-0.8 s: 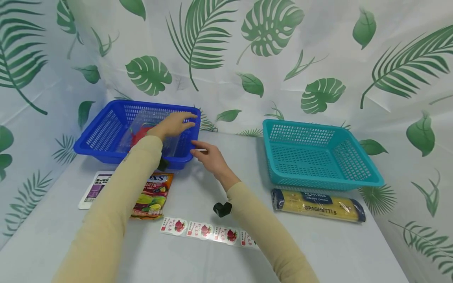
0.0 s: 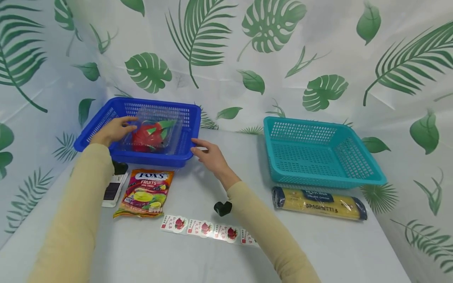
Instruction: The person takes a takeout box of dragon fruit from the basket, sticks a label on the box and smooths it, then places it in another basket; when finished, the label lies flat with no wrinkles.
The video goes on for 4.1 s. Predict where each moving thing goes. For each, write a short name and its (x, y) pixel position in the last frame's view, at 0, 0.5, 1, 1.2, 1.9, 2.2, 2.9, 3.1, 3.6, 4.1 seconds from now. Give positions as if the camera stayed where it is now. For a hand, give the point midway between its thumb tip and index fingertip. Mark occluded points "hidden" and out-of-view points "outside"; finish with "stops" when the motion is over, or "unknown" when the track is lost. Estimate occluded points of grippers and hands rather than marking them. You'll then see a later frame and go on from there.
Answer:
clear takeout box of dragon fruit: (151, 133) (161, 134) stops
left hand: (145, 122) (156, 125) stops

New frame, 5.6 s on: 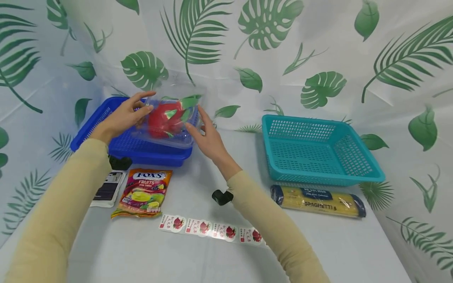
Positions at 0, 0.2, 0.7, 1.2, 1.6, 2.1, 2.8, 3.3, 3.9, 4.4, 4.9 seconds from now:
clear takeout box of dragon fruit: (170, 117) (176, 112) (195, 123) (209, 133) (216, 139) (220, 146) (224, 153) (226, 160) stops
left hand: (162, 101) (168, 99) (188, 111) (204, 125) (212, 132) (216, 140) (221, 148) (223, 156) (224, 157) (225, 155) (224, 152)
right hand: (202, 114) (205, 111) (224, 117) (237, 128) (245, 134) (248, 141) (252, 147) (252, 155) unknown

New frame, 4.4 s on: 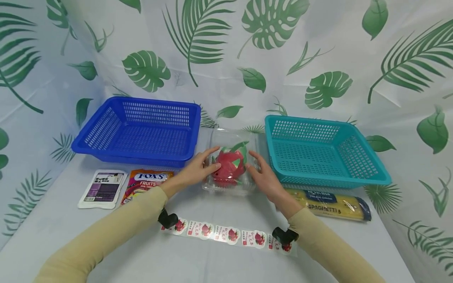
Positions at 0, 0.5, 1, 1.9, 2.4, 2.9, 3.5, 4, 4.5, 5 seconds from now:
left hand: (228, 156) (227, 153) (226, 153) (225, 153) (225, 152) (225, 152) (222, 153) (212, 164) (203, 139) (195, 119)

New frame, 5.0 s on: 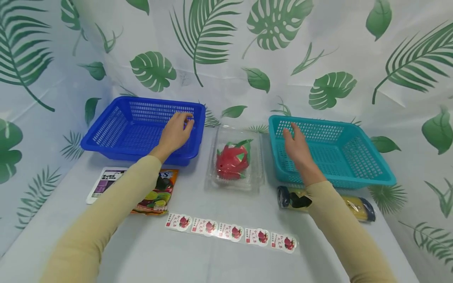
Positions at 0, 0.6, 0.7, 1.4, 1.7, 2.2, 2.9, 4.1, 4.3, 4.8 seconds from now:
left hand: (200, 118) (190, 114) (190, 115) (212, 127) (229, 145) (231, 156) (237, 160) (279, 239) stops
right hand: (297, 124) (304, 121) (303, 122) (285, 133) (273, 141) (262, 163) (265, 169) (300, 242) stops

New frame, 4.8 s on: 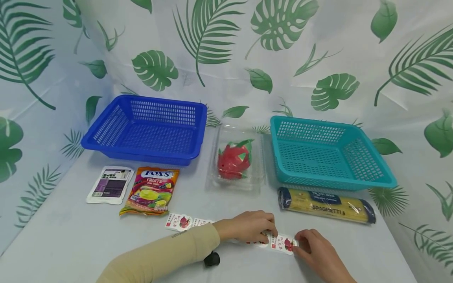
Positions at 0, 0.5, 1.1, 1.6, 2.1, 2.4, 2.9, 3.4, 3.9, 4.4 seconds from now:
dragon fruit label sticker: (283, 244) (283, 244) (283, 243) (284, 246) (284, 243) (284, 243) (283, 242) (285, 243) (292, 226) (284, 209)
left hand: (280, 240) (280, 239) (279, 240) (279, 238) (277, 238) (277, 239) (278, 238) (278, 238) (281, 233) (288, 204)
right hand: (300, 244) (300, 244) (299, 242) (300, 244) (299, 239) (300, 239) (295, 238) (298, 238) (306, 220) (295, 202)

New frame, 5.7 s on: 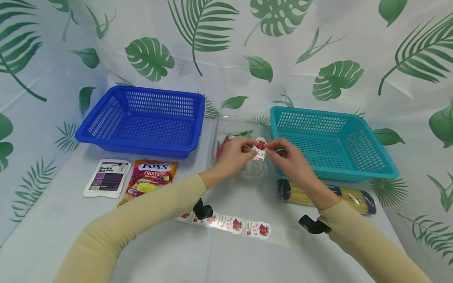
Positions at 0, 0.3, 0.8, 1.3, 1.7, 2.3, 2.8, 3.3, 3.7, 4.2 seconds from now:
dragon fruit label sticker: (259, 149) (256, 146) (251, 141) (244, 141) (241, 140) stops
left hand: (265, 149) (262, 144) (258, 140) (250, 136) (247, 136) stops
right hand: (273, 149) (267, 145) (261, 141) (252, 138) (251, 138) stops

